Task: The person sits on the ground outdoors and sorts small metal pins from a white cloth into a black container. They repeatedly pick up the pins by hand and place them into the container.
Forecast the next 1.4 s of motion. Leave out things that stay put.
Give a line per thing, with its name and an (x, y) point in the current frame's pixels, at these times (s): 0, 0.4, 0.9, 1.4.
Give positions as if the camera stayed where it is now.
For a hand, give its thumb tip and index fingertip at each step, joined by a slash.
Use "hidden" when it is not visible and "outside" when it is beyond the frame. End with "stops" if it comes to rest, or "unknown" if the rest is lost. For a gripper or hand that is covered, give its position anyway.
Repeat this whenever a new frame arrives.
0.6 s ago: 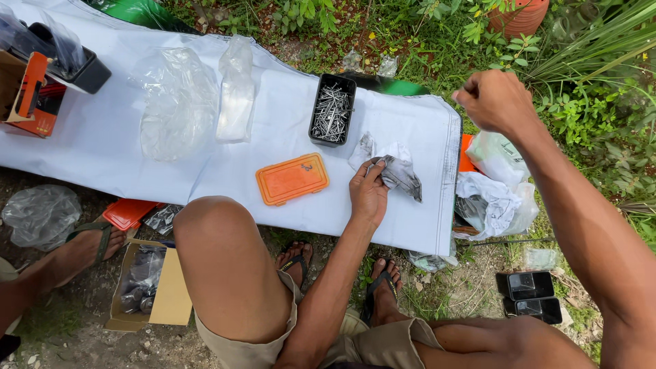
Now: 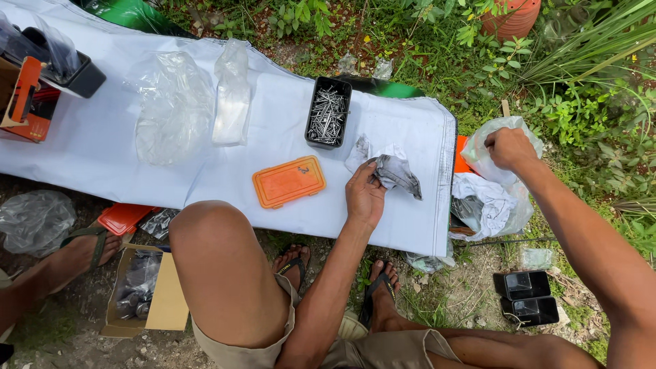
right hand: (498, 147)/(485, 147) (486, 156)/(480, 155) (508, 140)/(506, 140) (429, 130)/(428, 123)

